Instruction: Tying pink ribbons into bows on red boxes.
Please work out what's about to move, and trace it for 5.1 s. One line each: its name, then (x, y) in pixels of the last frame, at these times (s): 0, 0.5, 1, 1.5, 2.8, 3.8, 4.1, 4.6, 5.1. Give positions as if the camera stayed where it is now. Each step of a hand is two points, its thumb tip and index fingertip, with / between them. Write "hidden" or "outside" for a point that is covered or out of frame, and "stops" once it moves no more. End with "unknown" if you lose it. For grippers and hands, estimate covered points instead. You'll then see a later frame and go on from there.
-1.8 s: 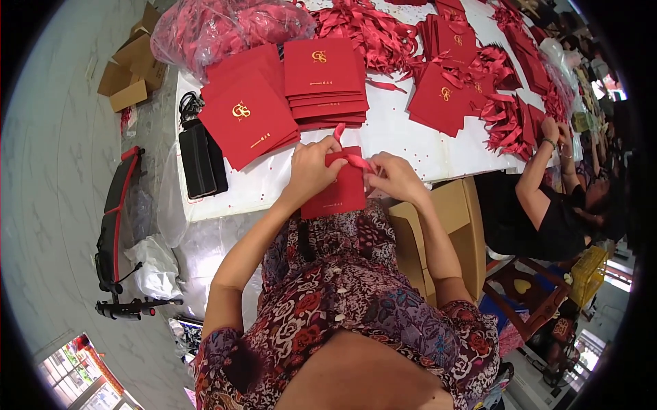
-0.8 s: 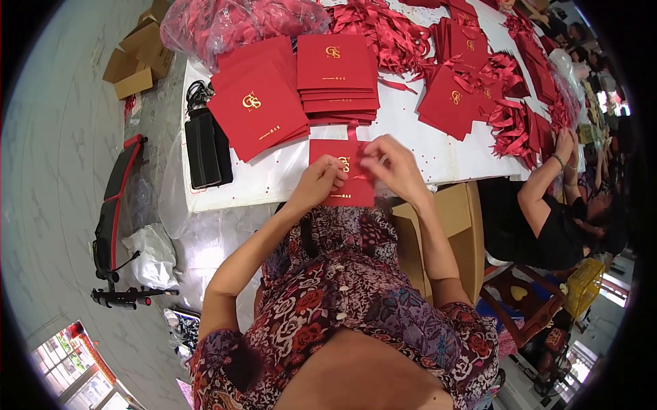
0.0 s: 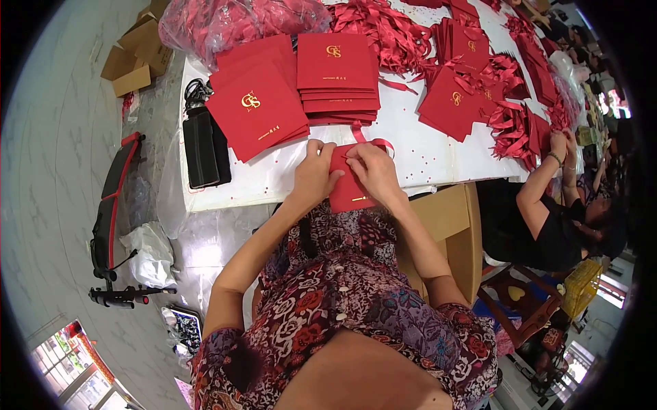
red paper gift bag with gold logo: (346, 180) (349, 180) (351, 182) (349, 191) (353, 197) (350, 179) (354, 186) (343, 174) (341, 176)
pink satin ribbon: (375, 143) (374, 147) (359, 149) (369, 186) (362, 178) (380, 162) (381, 133) (374, 133) (374, 133)
pink satin ribbon: (397, 85) (397, 85) (397, 85) (397, 85) (397, 85) (397, 85) (397, 85) (392, 84) (389, 124)
left hand: (339, 172)/(331, 145) (335, 161)/(335, 151) (346, 162)/(339, 153) (348, 178)/(350, 171) (350, 150)/(347, 151) (354, 200)/(350, 175) (343, 201)/(349, 173) (358, 200)/(357, 165) (372, 166)/(374, 153)
right hand: (352, 160)/(354, 155) (346, 162)/(350, 159) (357, 156)/(357, 150) (349, 168)/(346, 168) (356, 146)/(352, 145) (386, 122)/(378, 122) (390, 107)/(383, 105) (392, 92)/(397, 90) (394, 144)/(391, 146)

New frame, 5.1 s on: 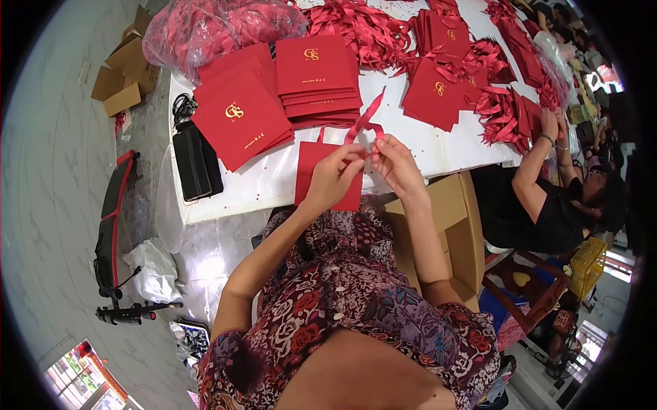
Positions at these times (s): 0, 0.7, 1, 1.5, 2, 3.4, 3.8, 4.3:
red paper gift bag with gold logo: (328, 176) (328, 176) (334, 178) (334, 186) (334, 189) (323, 174) (323, 174) (330, 176)
pink satin ribbon: (372, 121) (378, 123) (382, 134) (379, 134) (378, 134) (347, 159) (334, 164) (363, 146)
left hand: (360, 164)/(361, 151) (342, 165)/(342, 155) (339, 161)/(338, 142) (337, 165)/(337, 154) (336, 167)/(338, 157) (354, 167)/(350, 159) (327, 168)/(328, 166) (320, 167)/(311, 148)
right hand: (379, 140)/(376, 143) (354, 165)/(359, 160) (357, 162)/(360, 158) (351, 165)/(355, 162) (345, 163)/(347, 157) (349, 143)/(352, 150) (344, 162)/(347, 145) (331, 160)/(335, 156)

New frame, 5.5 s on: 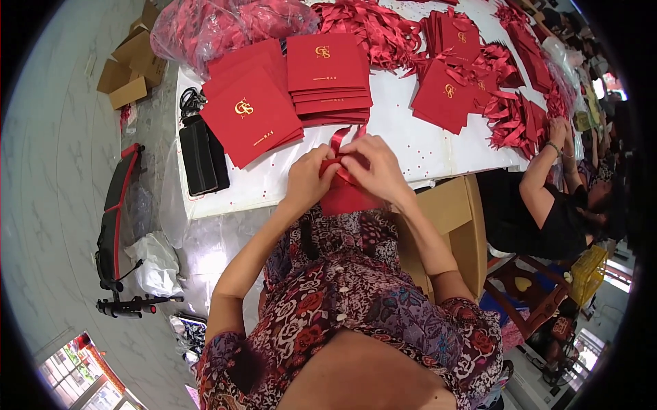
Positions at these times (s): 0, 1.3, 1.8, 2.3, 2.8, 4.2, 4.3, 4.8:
red paper gift bag with gold logo: (347, 184) (345, 195) (346, 194) (355, 180) (369, 187) (449, 107) stops
pink satin ribbon: (345, 172) (350, 182) (353, 181) (362, 172) (378, 139) (456, 81) stops
left hand: (338, 165)/(331, 157) (342, 154)/(327, 148) (340, 150)/(336, 149) (350, 149)/(345, 138) (359, 181)/(352, 150) (417, 142)/(433, 115) (422, 141)/(437, 111) (425, 141)/(434, 110)
right hand: (348, 160)/(349, 153) (359, 146)/(368, 149) (346, 150)/(351, 147) (362, 133)/(360, 133) (386, 105)/(383, 104) (488, 83)/(492, 81) (488, 80)/(494, 81) (503, 76)/(511, 76)

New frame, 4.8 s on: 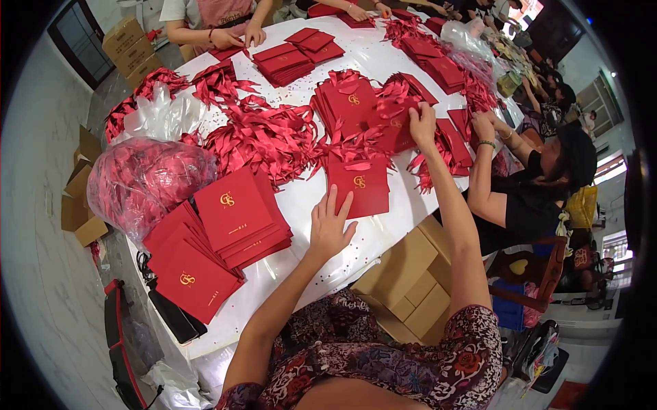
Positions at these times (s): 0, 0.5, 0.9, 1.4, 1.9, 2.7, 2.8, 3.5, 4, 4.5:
red gift bag with ribbon handles: (397, 125) (352, 109) stops
red paper gift bag with gold logo: (231, 206) (231, 206) (231, 206) (231, 206) (238, 211) (289, 286) (293, 284) (291, 292) (289, 296) (283, 303)
pink satin ribbon: hidden hidden hidden hidden hidden (341, 295) (336, 294) (323, 281) (312, 282) (301, 286)
left hand: (354, 223)/(349, 193) (355, 224)/(350, 193) (357, 222)/(354, 191) (344, 232)/(334, 199) (277, 237)/(257, 211) (306, 291)/(295, 272) (303, 278)/(289, 259) (294, 273)/(293, 264) (291, 279)/(292, 271) (287, 285)/(282, 282)
right hand: (407, 109)/(415, 103) (364, 89)/(373, 81) (356, 100)/(360, 87) (311, 154)/(303, 149) (295, 178)/(294, 172) (324, 262)/(323, 261) (315, 263)/(315, 261) (303, 265)/(309, 263) (299, 273)/(304, 272) (294, 271)/(294, 268)

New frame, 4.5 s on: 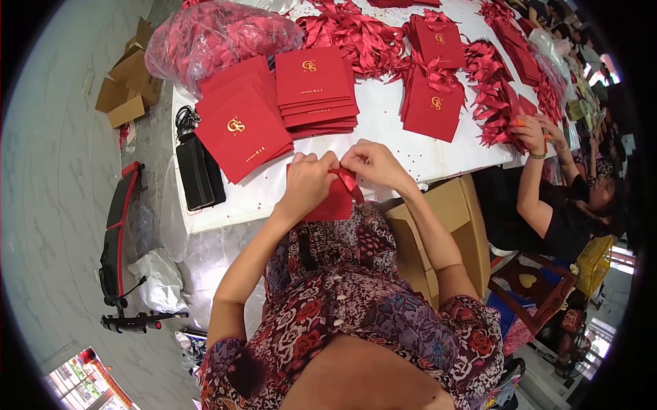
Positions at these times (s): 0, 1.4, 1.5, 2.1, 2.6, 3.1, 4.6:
red paper gift bag with gold logo: (323, 191) (322, 179) (322, 179) (322, 179) (330, 183) (339, 185) (347, 181)
pink satin ribbon: (348, 180) (349, 168) (349, 167) (342, 157) (335, 143) (356, 148) (347, 167)
left hand: (334, 173)/(330, 168) (351, 182)/(347, 176) (348, 183)/(345, 178) (323, 177)/(320, 176) (322, 179)/(305, 155) (321, 170)/(315, 158) (331, 171)/(333, 164)
right hand: (347, 162)/(346, 161) (347, 145)/(353, 156) (350, 145)/(356, 155) (329, 188)/(326, 177) (326, 163)/(328, 158) (328, 165)/(334, 162) (344, 173)/(349, 171)

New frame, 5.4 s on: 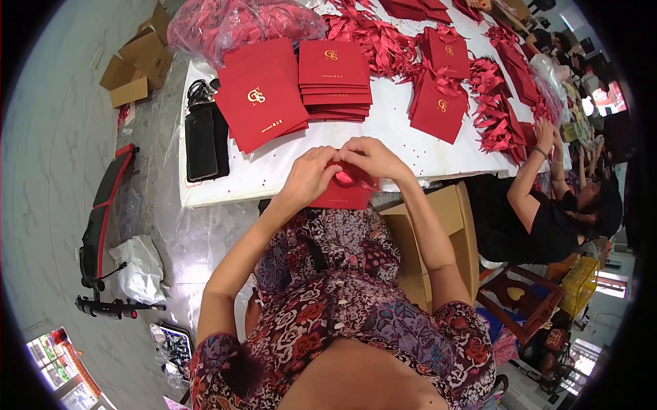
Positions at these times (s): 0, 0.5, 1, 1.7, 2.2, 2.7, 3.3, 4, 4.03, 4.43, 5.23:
red paper gift bag with gold logo: (342, 182) (340, 181) (342, 194) (341, 197) (341, 170) (336, 169) (331, 166) (338, 177) (337, 178) (334, 178) (330, 186)
pink satin ribbon: (351, 176) (346, 174) (346, 165) (349, 169) (370, 148) (377, 112) (340, 111) stops
pink satin ribbon: hidden hidden hidden hidden hidden hidden (390, 73) (372, 179) (371, 180) (357, 172) (355, 175)
left hand: (340, 167)/(334, 158) (332, 164)/(326, 159) (334, 153)/(320, 147) (333, 152)/(331, 149) (327, 179)/(322, 155) (333, 185)/(339, 158) (344, 177)/(345, 145) (345, 165)/(340, 147) (345, 164)/(340, 147) (345, 163)/(347, 152) (343, 173)/(348, 164)
right hand: (342, 153)/(341, 156) (343, 125)/(342, 127) (351, 145)/(358, 143) (339, 148)/(339, 147) (372, 123)/(369, 127) (384, 101)/(378, 102) (392, 75)/(393, 71) (360, 157)/(361, 154) (357, 157)/(359, 155) (353, 158)/(356, 158) (354, 161)/(356, 164)

